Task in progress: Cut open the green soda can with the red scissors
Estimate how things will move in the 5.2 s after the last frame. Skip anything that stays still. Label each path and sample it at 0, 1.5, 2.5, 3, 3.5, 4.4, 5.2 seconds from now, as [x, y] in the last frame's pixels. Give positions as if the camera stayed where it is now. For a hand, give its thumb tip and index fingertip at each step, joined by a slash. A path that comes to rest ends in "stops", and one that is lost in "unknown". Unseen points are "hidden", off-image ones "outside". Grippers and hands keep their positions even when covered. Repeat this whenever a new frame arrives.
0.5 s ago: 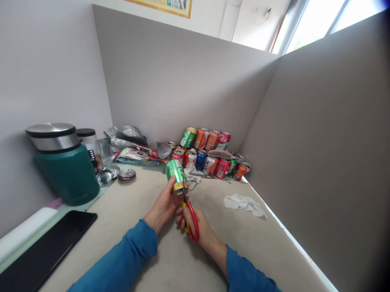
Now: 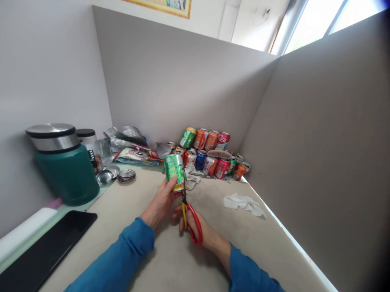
red and yellow scissors: [190, 216] [189, 215] [192, 213] [192, 212] [192, 215] [186, 205] [188, 208]
right hand: [186, 209]/[175, 214] [181, 207]/[180, 217] [186, 204]/[180, 214] [187, 205]/[182, 215] [187, 207]/[181, 218] [184, 199]/[176, 211] [182, 198]/[181, 211]

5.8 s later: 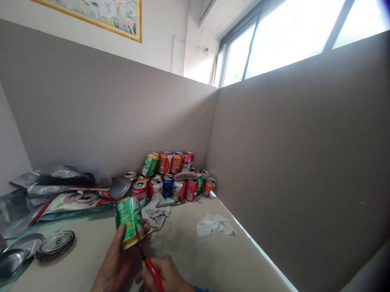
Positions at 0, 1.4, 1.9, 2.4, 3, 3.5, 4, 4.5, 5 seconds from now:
green soda can: [130, 221] [135, 222] [134, 221] [134, 225] [140, 225] [138, 227] [139, 219] [132, 224] [128, 227]
red and yellow scissors: [148, 266] [152, 265] [154, 267] [151, 271] [151, 276] [152, 271] [152, 273] [148, 274] [149, 275]
left hand: [131, 226]/[137, 216] [138, 223]/[147, 227] [136, 222]/[148, 226] [135, 223]/[148, 228] [140, 223]/[152, 233] [137, 222]/[149, 229] [134, 221]/[144, 216] [124, 220]/[138, 218] [122, 222]/[134, 220]
right hand: [139, 270]/[135, 287] [148, 254]/[139, 276] [147, 257]/[141, 276] [139, 268]/[138, 279] [142, 269]/[135, 288] [146, 259]/[138, 279] [140, 268]/[141, 282] [136, 273]/[133, 291] [141, 269]/[134, 290]

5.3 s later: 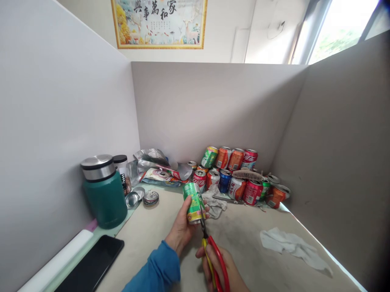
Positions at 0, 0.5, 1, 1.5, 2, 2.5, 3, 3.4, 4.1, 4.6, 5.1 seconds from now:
green soda can: [194, 203] [196, 203] [196, 201] [195, 201] [196, 202] [195, 202] [194, 202] [197, 203] [200, 201] [202, 206] [199, 201]
left hand: [192, 196]/[200, 198] [194, 197]/[201, 200] [194, 198]/[201, 198] [196, 199]/[201, 199] [196, 199]/[203, 201] [196, 198]/[202, 199] [194, 198]/[201, 198] [196, 198]/[204, 201] [197, 199]/[204, 199] [200, 199]/[211, 209] [198, 198]/[206, 202]
right hand: [207, 241]/[197, 255] [214, 241]/[194, 245] [217, 238]/[196, 249] [217, 236]/[196, 249] [209, 239]/[196, 252] [206, 242]/[198, 256] [208, 239]/[198, 257] [207, 240]/[198, 255] [206, 242]/[201, 256] stops

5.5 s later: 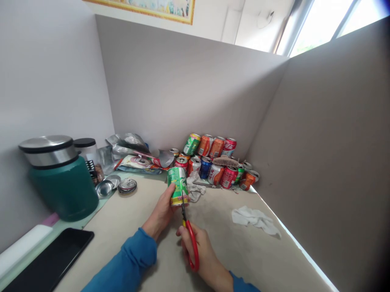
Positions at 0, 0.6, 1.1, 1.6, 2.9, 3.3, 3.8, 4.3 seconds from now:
green soda can: [178, 186] [182, 192] [182, 194] [177, 185] [182, 193] [181, 190] [177, 183] [181, 185]
left hand: [176, 183]/[183, 185] [179, 185]/[190, 195] [180, 187]/[191, 197] [174, 182]/[182, 182] [179, 187]/[192, 198] [177, 185]/[190, 193] [176, 182]/[183, 184] [179, 184]/[186, 186]
right hand: [180, 224]/[179, 238] [183, 221]/[179, 234] [182, 222]/[180, 235] [179, 224]/[179, 238] [184, 222]/[181, 235] [184, 225]/[177, 233] [184, 236]/[173, 230] [181, 228]/[177, 234]

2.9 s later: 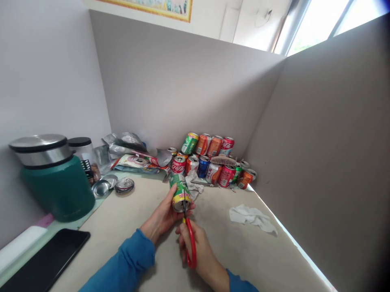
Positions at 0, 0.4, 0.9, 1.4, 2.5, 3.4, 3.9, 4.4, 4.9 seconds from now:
green soda can: [180, 192] [178, 189] [175, 183] [179, 185] [177, 184] [180, 191] [177, 183] [178, 186] [180, 191]
left hand: [177, 186]/[189, 197] [175, 184]/[187, 192] [173, 181]/[180, 183] [177, 184]/[183, 185] [175, 182]/[185, 185] [178, 185]/[187, 193] [175, 181]/[182, 183] [176, 182]/[183, 186] [178, 184]/[186, 193]
right hand: [181, 221]/[178, 234] [181, 224]/[174, 233] [181, 235]/[170, 229] [179, 227]/[175, 233] [178, 222]/[180, 235] [180, 220]/[179, 233] [179, 221]/[179, 234] [178, 222]/[181, 236] [181, 219]/[178, 232]

